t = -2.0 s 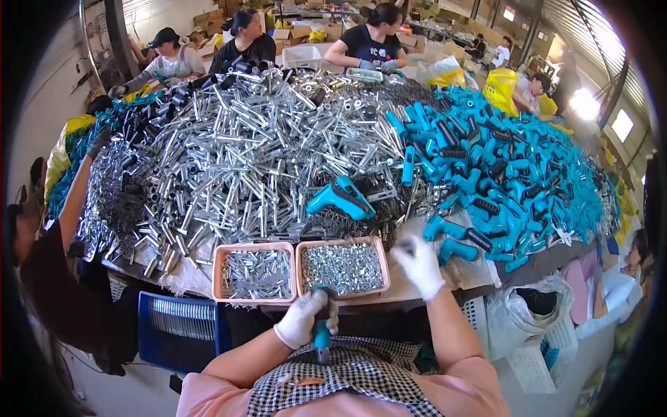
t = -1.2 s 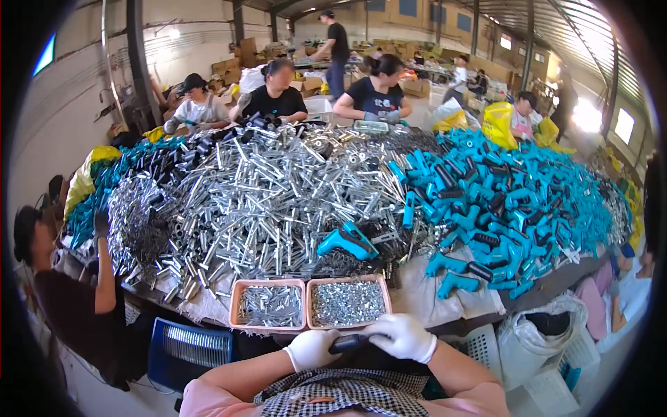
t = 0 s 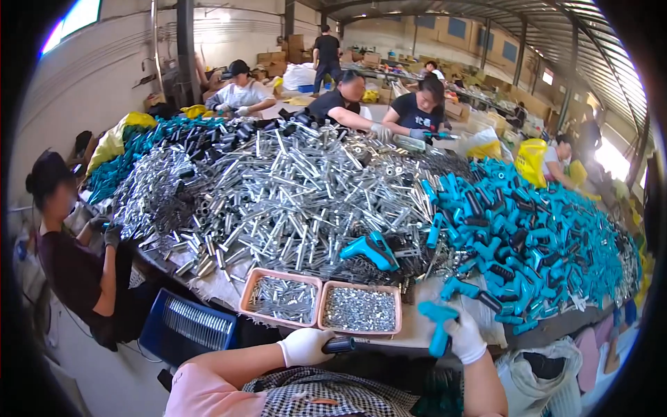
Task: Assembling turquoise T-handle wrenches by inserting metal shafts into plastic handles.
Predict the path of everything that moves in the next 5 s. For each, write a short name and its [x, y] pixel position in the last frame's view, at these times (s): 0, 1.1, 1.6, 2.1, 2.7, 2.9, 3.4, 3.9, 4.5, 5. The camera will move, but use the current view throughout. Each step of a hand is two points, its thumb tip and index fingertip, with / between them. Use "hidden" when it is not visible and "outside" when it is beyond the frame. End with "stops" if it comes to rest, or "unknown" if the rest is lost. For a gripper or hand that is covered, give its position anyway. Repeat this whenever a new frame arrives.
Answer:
turquoise plastic handle: [438, 321] [376, 356] [379, 351] [371, 367] [375, 342] [371, 364] [350, 345] [325, 355] [288, 366] [278, 373]
black grip with metal barrel: [338, 345] [338, 342] [336, 349] [328, 367] [333, 344] [332, 368] [317, 342] [314, 310] [317, 346] [322, 350]
left hand: [332, 356]/[332, 342] [322, 340]/[321, 332] [328, 357]/[323, 343] [318, 371]/[323, 360] [330, 355]/[327, 344] [323, 378]/[324, 368] [309, 345]/[308, 337] [299, 267]/[316, 271] [333, 347]/[327, 351] [331, 352]/[332, 359]
right hand: [438, 324]/[437, 304] [367, 350]/[359, 345] [405, 316]/[397, 300] [389, 328]/[376, 311] [401, 313]/[387, 307] [379, 327]/[368, 306] [349, 358]/[351, 318] [323, 368]/[323, 334] [430, 285]/[433, 277] [414, 286]/[415, 274]

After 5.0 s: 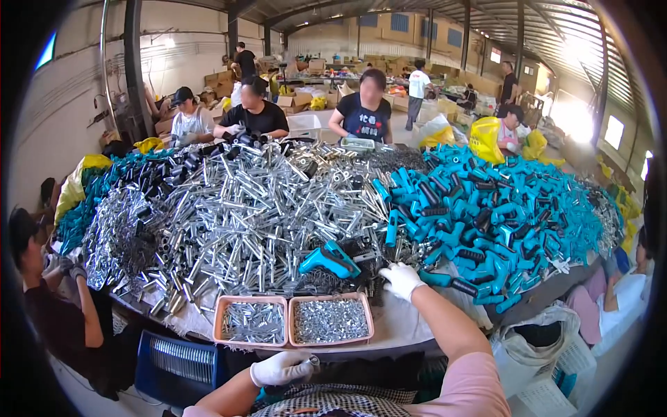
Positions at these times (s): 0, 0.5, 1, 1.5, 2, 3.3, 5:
turquoise plastic handle: [263, 395] [257, 402] hidden hidden hidden hidden [235, 368]
black grip with metal barrel: [300, 367] [284, 371] [301, 370] [320, 368] [324, 372] [331, 374] [270, 374]
left hand: [308, 368]/[313, 374] [300, 364]/[312, 358] [320, 378]/[327, 363] [323, 376]/[329, 362] [326, 380]/[328, 370] [330, 384]/[335, 368] [327, 387]/[319, 378]
right hand: [384, 287]/[383, 275] [404, 264]/[405, 263] [324, 372]/[314, 368] [320, 378]/[317, 362] [326, 377]/[336, 367] [326, 388]/[324, 361] [331, 376]/[352, 386]

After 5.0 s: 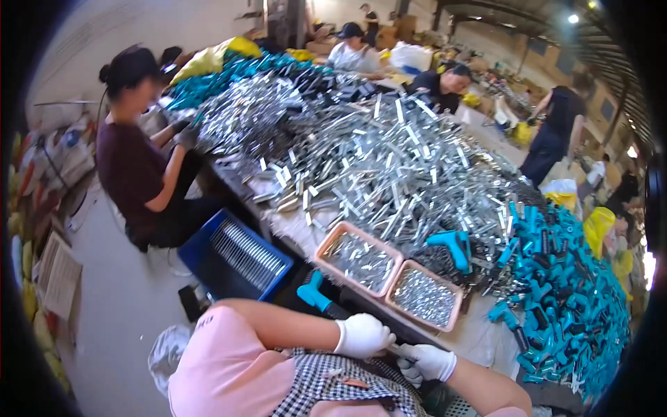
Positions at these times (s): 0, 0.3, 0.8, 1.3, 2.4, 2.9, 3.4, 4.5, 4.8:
turquoise plastic handle: [313, 293] [324, 306] [348, 333] [399, 367] [383, 369] [380, 369] [385, 363] hidden hidden
black grip with metal barrel: [342, 316] [370, 350] [339, 314] hidden hidden hidden hidden hidden hidden
left hand: [382, 353]/[381, 342] [368, 359]/[362, 352] [348, 287]/[348, 286] [380, 331]/[387, 330] [386, 346]/[389, 347] [381, 348]/[384, 349] [377, 348]/[379, 346] [361, 361]/[360, 359] [363, 372]/[363, 369]
right hand: [397, 346]/[405, 365] [376, 363]/[391, 355] [374, 355]/[385, 323] [401, 350]/[395, 349] [388, 356]/[387, 355] [382, 355]/[382, 353] [387, 351]/[384, 353] [349, 335]/[346, 335] [355, 323]/[353, 321]

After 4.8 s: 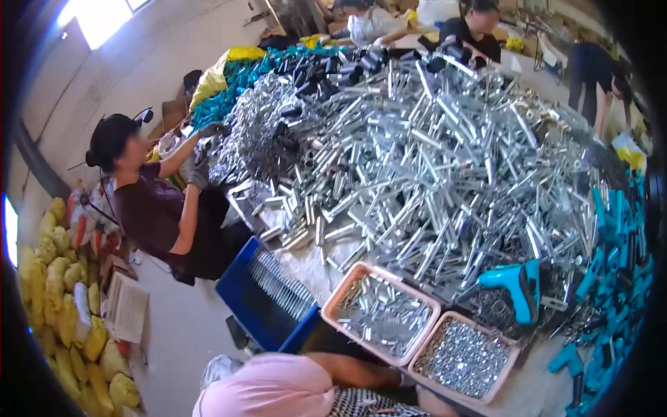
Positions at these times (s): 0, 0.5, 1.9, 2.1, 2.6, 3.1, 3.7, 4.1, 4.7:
slotted steel tube: hidden hidden hidden hidden hidden hidden hidden [521, 371] [504, 379]
left hand: [415, 393]/[417, 389] [417, 362]/[424, 368] [428, 403]/[427, 396] [438, 408]/[443, 398] [395, 322]/[397, 309] [337, 233]/[333, 226] [388, 414]/[403, 415] [484, 252]/[481, 223] [477, 196]/[469, 200]
right hand: [402, 356]/[401, 352] outside/[416, 407] outside outside [452, 280]/[445, 261] [466, 270]/[472, 255] [375, 416]/[417, 366] [520, 377]/[506, 375] [494, 397]/[482, 400]

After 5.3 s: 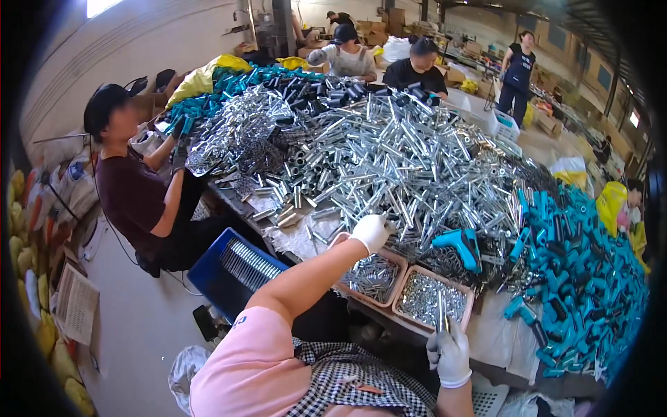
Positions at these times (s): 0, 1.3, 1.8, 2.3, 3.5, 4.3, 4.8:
slotted steel tube: [441, 311] [432, 312] [464, 269] [450, 253] [463, 259] [436, 245] [412, 311]
left hand: [395, 227]/[384, 231] [414, 255]/[408, 246] [426, 244]/[414, 245] [422, 262]/[414, 263] [426, 292]/[423, 255] [388, 257]/[396, 255] [377, 304]/[384, 297]
right hand: [441, 333]/[435, 331] [429, 331]/[432, 314] [449, 283]/[452, 278] [431, 260]/[439, 248] [452, 269]/[465, 259] [433, 260]/[440, 244] [423, 325]/[425, 313]

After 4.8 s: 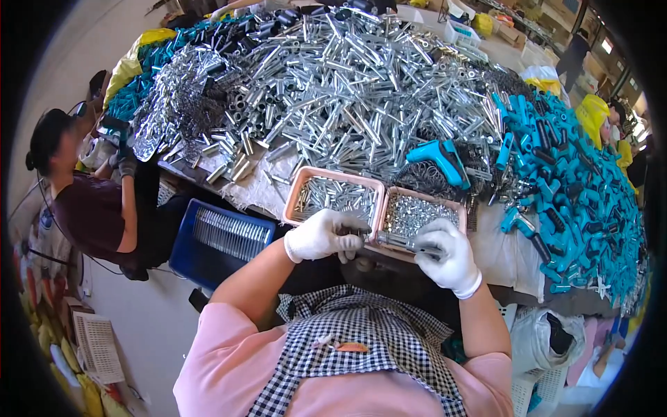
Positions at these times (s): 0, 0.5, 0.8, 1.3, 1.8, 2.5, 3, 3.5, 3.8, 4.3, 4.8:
slotted steel tube: [401, 242] [392, 269] [392, 276] [378, 275] [371, 277] [357, 274] [358, 272] [379, 268] [398, 276] [412, 272] [429, 273]
steel piston rod: hidden hidden hidden hidden hidden hidden hidden [304, 230] [349, 236] [378, 249] [394, 248]
left hand: [359, 242]/[367, 231] [379, 287]/[380, 265] [382, 290]/[374, 280] [372, 293]/[371, 273] [285, 236]/[285, 234] [270, 233]/[270, 238] [248, 231]/[244, 229] [295, 215]/[296, 219] [343, 224]/[339, 216] [364, 232]/[376, 238] [382, 230]/[392, 237]
right hand: [417, 256]/[416, 242] [392, 275]/[386, 239] [397, 287]/[379, 260] [367, 286]/[366, 251] [376, 291]/[377, 273] [361, 289]/[365, 271] [359, 286]/[364, 268] [381, 283]/[389, 265] [399, 289]/[408, 273] [414, 285]/[425, 269] [426, 286]/[439, 271]

